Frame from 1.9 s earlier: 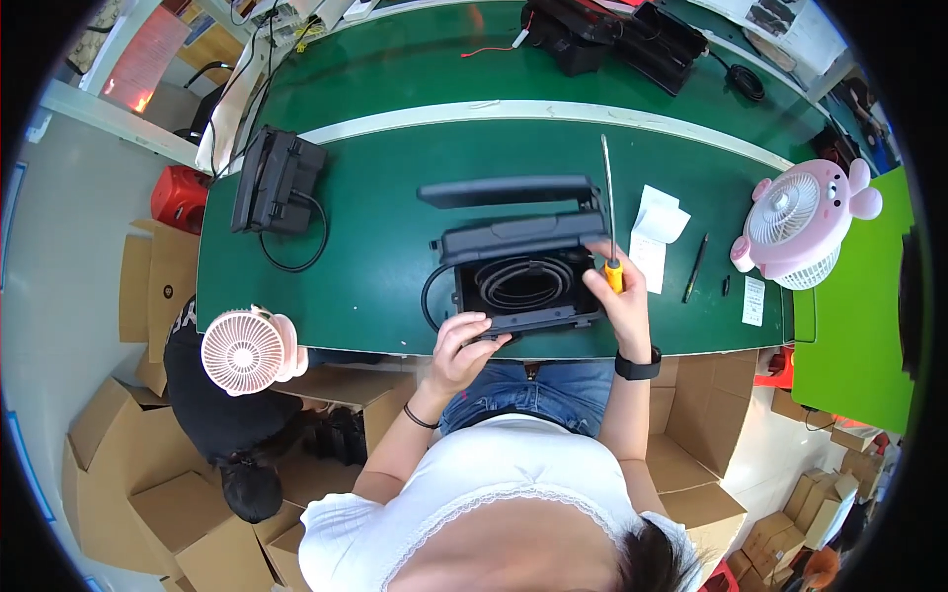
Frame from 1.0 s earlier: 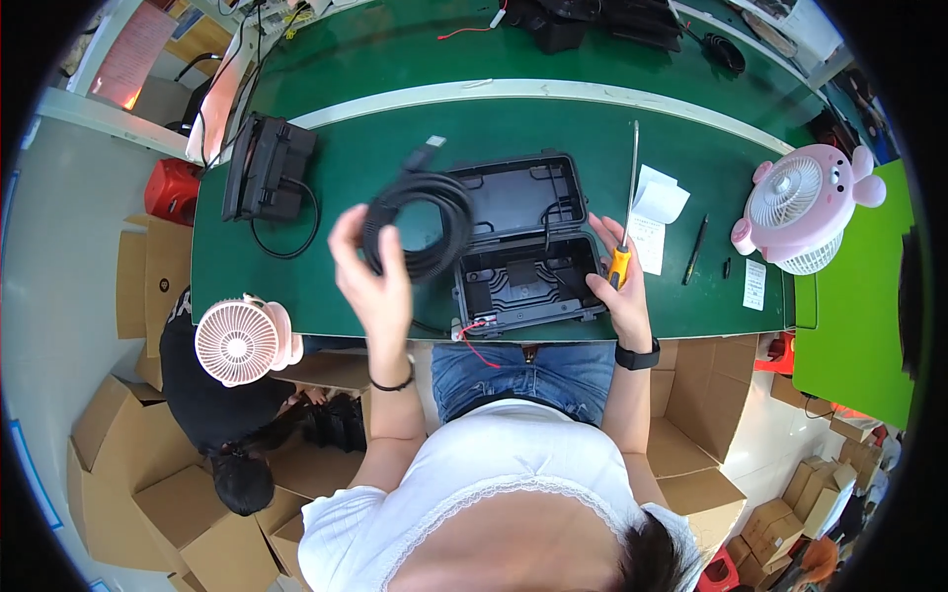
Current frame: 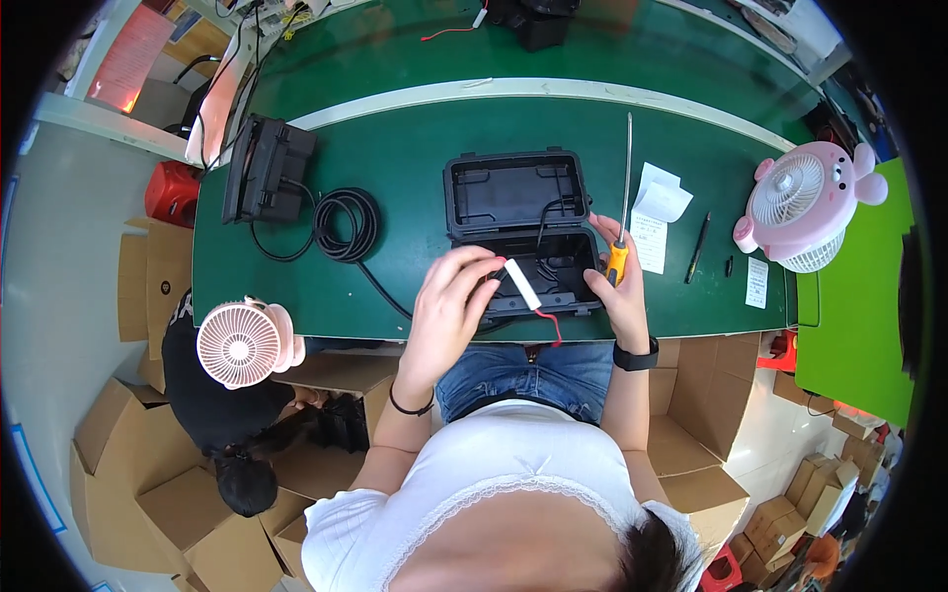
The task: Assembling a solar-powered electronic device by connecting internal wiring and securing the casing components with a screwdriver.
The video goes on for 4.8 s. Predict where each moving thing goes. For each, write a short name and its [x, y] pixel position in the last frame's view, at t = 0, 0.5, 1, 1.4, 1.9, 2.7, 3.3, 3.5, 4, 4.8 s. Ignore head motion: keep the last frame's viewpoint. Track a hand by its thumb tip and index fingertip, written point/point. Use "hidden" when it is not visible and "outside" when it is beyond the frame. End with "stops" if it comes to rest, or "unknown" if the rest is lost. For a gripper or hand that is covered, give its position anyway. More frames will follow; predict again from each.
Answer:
long screwdriver with yellow handle: [622, 229] [621, 231] [616, 228] [617, 229] [616, 227] [626, 151] [672, 215] [670, 238] [638, 259] [641, 240]
black case with solar panel: [521, 243] [522, 242] [516, 245] [516, 245] [514, 246] [527, 243] [538, 220] [542, 223] [535, 221] [534, 215]
left hand: [494, 284]/[495, 261] [481, 284]/[491, 251] [544, 304]/[512, 239] [528, 285]/[498, 227] [527, 332]/[510, 283] [511, 322]/[517, 302] [513, 285]/[469, 250] [512, 282]/[457, 254] [505, 269]/[468, 252] [505, 258]/[475, 234]
right hand: [588, 274]/[602, 218] [587, 273]/[601, 220] [588, 277]/[597, 221] [586, 280]/[593, 224] [585, 279]/[591, 226] [581, 182]/[602, 171] [613, 239]/[641, 234] [609, 263]/[636, 252] [574, 274]/[605, 264] [580, 253]/[611, 251]

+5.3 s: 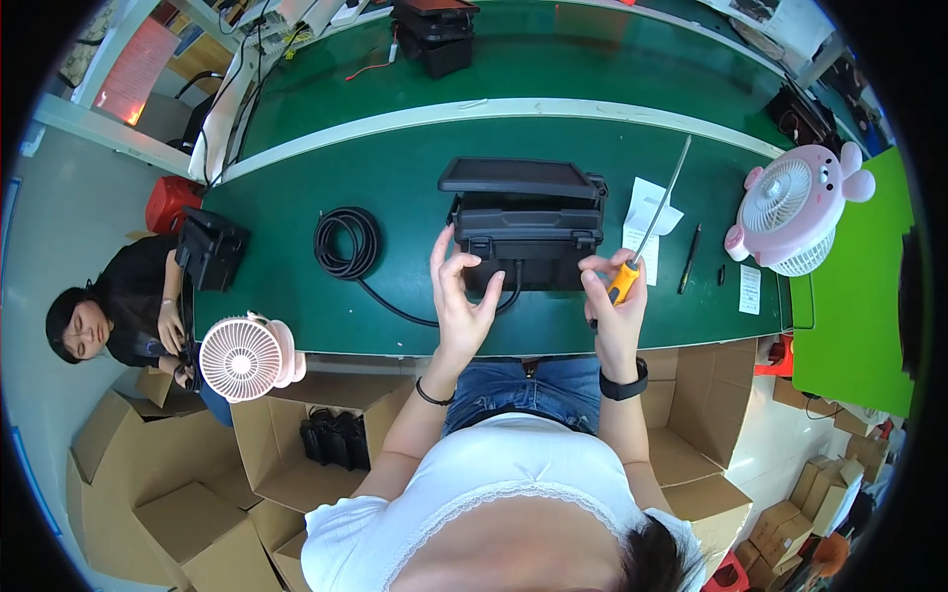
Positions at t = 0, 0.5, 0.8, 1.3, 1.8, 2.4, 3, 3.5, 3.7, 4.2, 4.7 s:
long screwdriver with yellow handle: [640, 249] [640, 229] [643, 213] [622, 205] [628, 205] [618, 219] [623, 219] [615, 225] [628, 232] [589, 233] [605, 258]
black case with solar panel: [527, 229] [528, 223] [527, 223] [527, 220] [530, 217] [525, 223] [528, 224] [524, 227] [526, 230] [497, 271] [493, 249]
black case with solar panel: [436, 37] [436, 37] [436, 37] [436, 37] [436, 37] [397, 37] [418, 82] [441, 128] stops
left hand: [500, 274]/[474, 254] [501, 265]/[471, 237] [489, 247]/[467, 232] [487, 234]/[446, 185] [448, 178]/[456, 168] [397, 83]/[383, 65] [410, 113]/[402, 101] [429, 169]/[437, 155] [453, 197]/[450, 170] [486, 261]/[457, 212] [504, 245]/[479, 180]
right hand: [585, 271]/[609, 263] [587, 249]/[608, 239] [581, 235]/[610, 225] [576, 237]/[608, 211] [575, 234]/[608, 212] [566, 247]/[598, 227] [570, 251]/[604, 231] [573, 252]/[603, 236] [577, 253]/[608, 240] [559, 260]/[580, 246] [603, 289]/[610, 269]

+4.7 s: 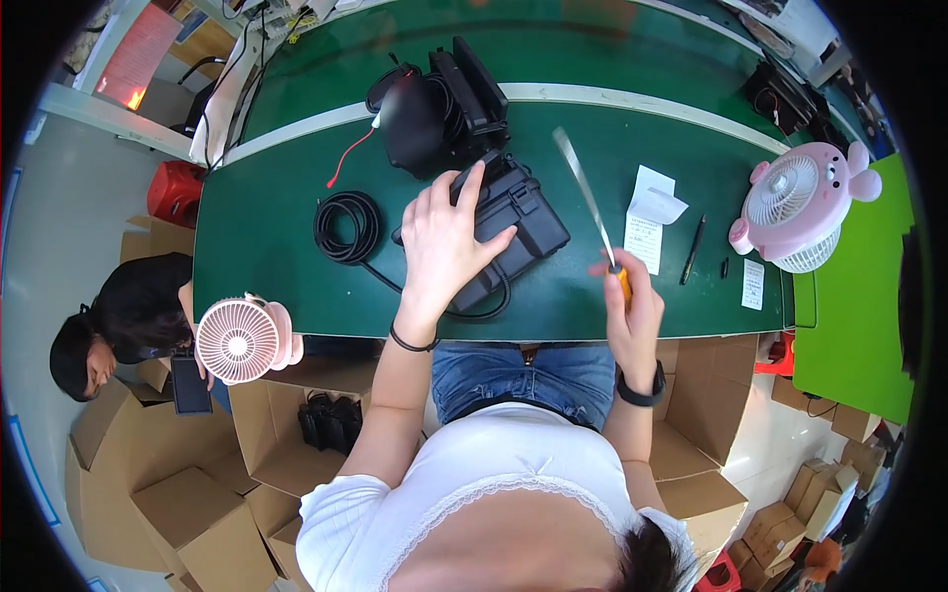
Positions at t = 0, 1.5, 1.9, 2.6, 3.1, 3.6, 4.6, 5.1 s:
long screwdriver with yellow handle: [606, 244] [551, 315] [565, 308] [544, 321] [604, 325] [648, 237] [595, 235] [589, 235]
black case with solar panel: [492, 232] [486, 230] [487, 232] [485, 232] [492, 246] [529, 260] [361, 260] [271, 184]
left hand: [504, 230]/[479, 163] [449, 230]/[427, 198] [442, 229]/[428, 205] [436, 234]/[430, 224] [454, 262]/[450, 255] [516, 329]/[462, 248] [351, 288]/[296, 291] [262, 193]/[225, 243]
right hand: [603, 275]/[610, 255] [566, 337]/[564, 320] [589, 333]/[575, 325] [565, 343]/[564, 331] [609, 361]/[616, 336] [628, 251]/[631, 251] [563, 247]/[575, 249] [562, 250]/[569, 250]

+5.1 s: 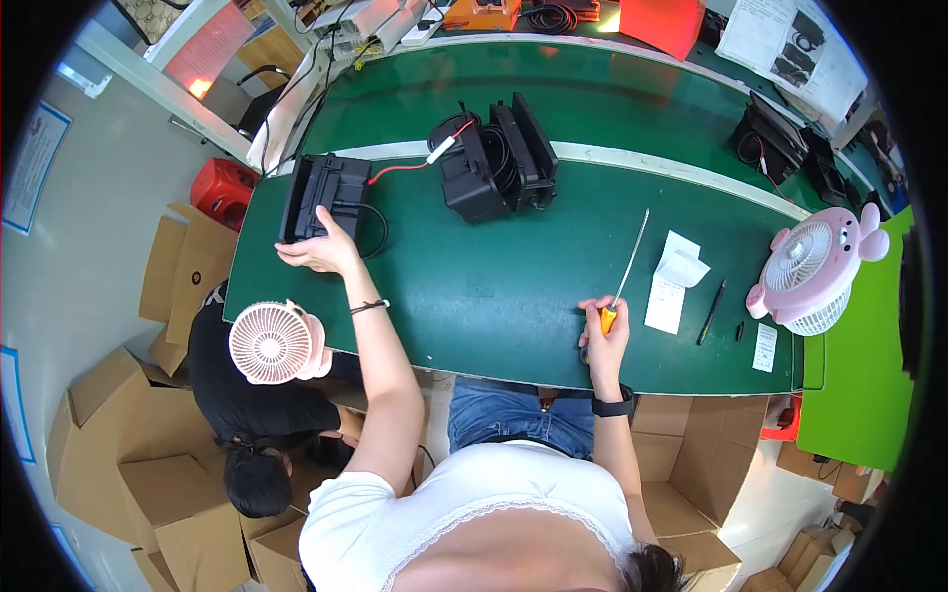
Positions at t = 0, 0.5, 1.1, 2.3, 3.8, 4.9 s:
long screwdriver with yellow handle: [618, 293] [619, 295] [650, 306] [637, 304] [635, 312] [663, 259]
black case with solar panel: [495, 161] [514, 164] [573, 191] [552, 270] [555, 270] [553, 300]
coiled black cable: [499, 157] [508, 154] [569, 183] [447, 241] stops
left hand: [317, 208]/[273, 247] [519, 230]/[499, 199] [566, 229]/[553, 193] [538, 301]/[527, 254] [485, 299]/[506, 266] [517, 372]/[534, 346]
right hand: [591, 304]/[598, 305] [590, 306]/[598, 306] [620, 306]/[628, 309] [596, 320]/[616, 313] [593, 324]/[614, 321] [620, 276]/[645, 274]

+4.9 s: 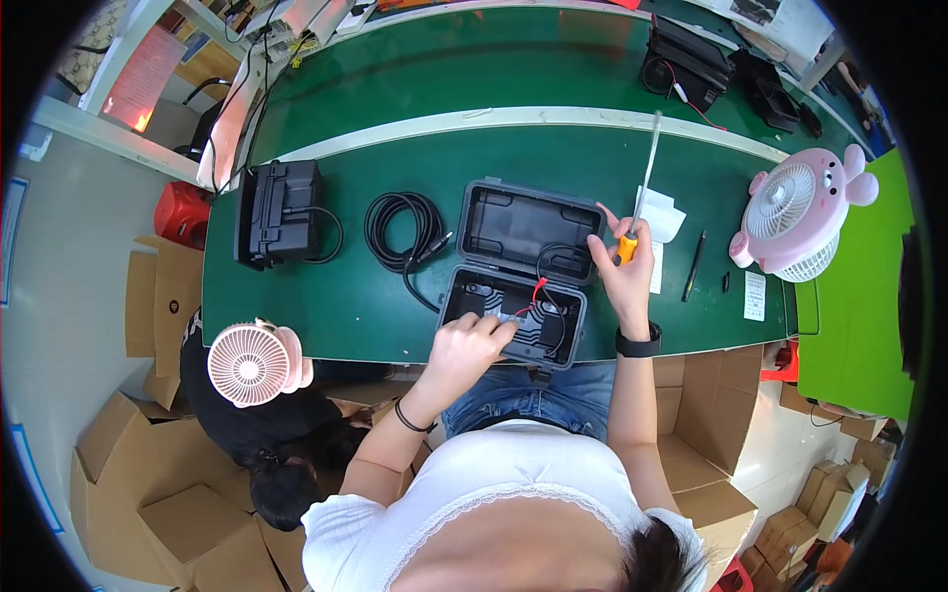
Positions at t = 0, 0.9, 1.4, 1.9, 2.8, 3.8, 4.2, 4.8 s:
long screwdriver with yellow handle: [635, 216] [620, 242] [617, 251] [606, 284] [620, 287] [615, 228] [599, 213] [598, 215]
black case with solar panel: [521, 275] [509, 246] [507, 249] [509, 247] [512, 238] [509, 235] [508, 224] [502, 224]
left hand: [498, 353]/[511, 324] [483, 303]/[467, 259] [485, 296]/[463, 255] [484, 285]/[436, 262] [495, 272]/[452, 249] [471, 249]/[448, 241] [459, 230]/[415, 184] [514, 247]/[498, 193]
right hand: [592, 239]/[618, 234] [575, 251]/[600, 255] [572, 258]/[598, 267] [549, 305]/[589, 304] [566, 283]/[593, 295] [557, 243]/[590, 244] [559, 236]/[585, 237] [557, 235]/[585, 239]

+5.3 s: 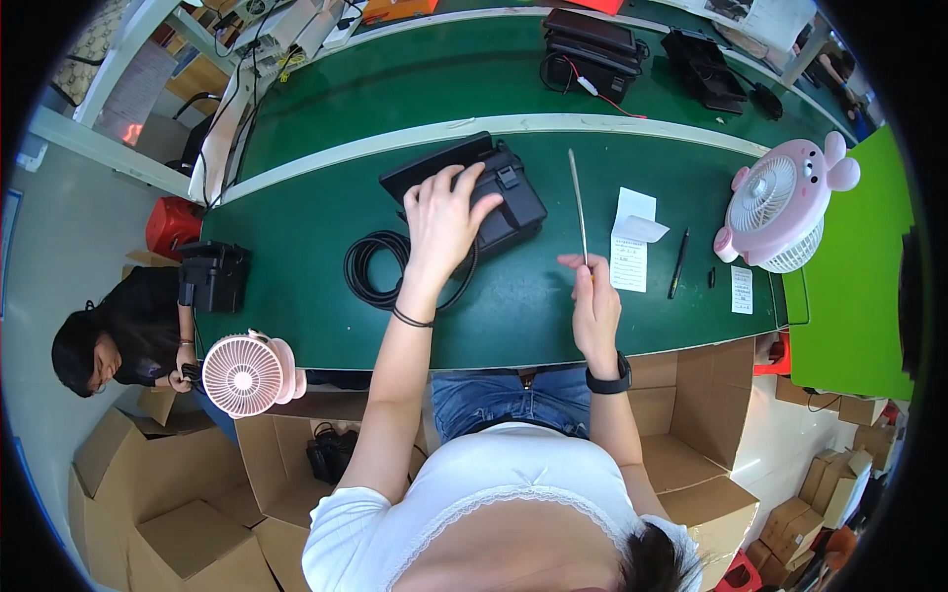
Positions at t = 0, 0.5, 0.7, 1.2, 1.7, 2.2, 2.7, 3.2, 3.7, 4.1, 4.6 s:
long screwdriver with yellow handle: [585, 252] [534, 277] [533, 276] [531, 279] [527, 290] [520, 297] [520, 303] [520, 301] [518, 305] [561, 313] [630, 241]
black case with solar panel: [471, 201] [472, 201] [471, 201] [469, 201] [471, 200] [474, 202] [476, 205] [476, 202] [475, 204] [482, 221] [498, 270]
left hand: [492, 196]/[478, 166] [436, 206]/[422, 188] [434, 207]/[422, 189] [435, 210]/[434, 197] [439, 217]/[438, 205] [442, 221]/[439, 208] [445, 223]/[441, 211] [444, 223]/[440, 209] [441, 223]/[439, 209] [451, 246]/[451, 232] [483, 338]/[435, 277]
right hand: [578, 266]/[578, 265] [544, 300]/[546, 280] [542, 298]/[544, 279] [541, 298]/[540, 282] [538, 312]/[540, 292] [530, 324]/[533, 301] [528, 330]/[531, 308] [526, 331]/[532, 307] [522, 329]/[525, 309] [565, 344]/[566, 328] [586, 252]/[604, 252]

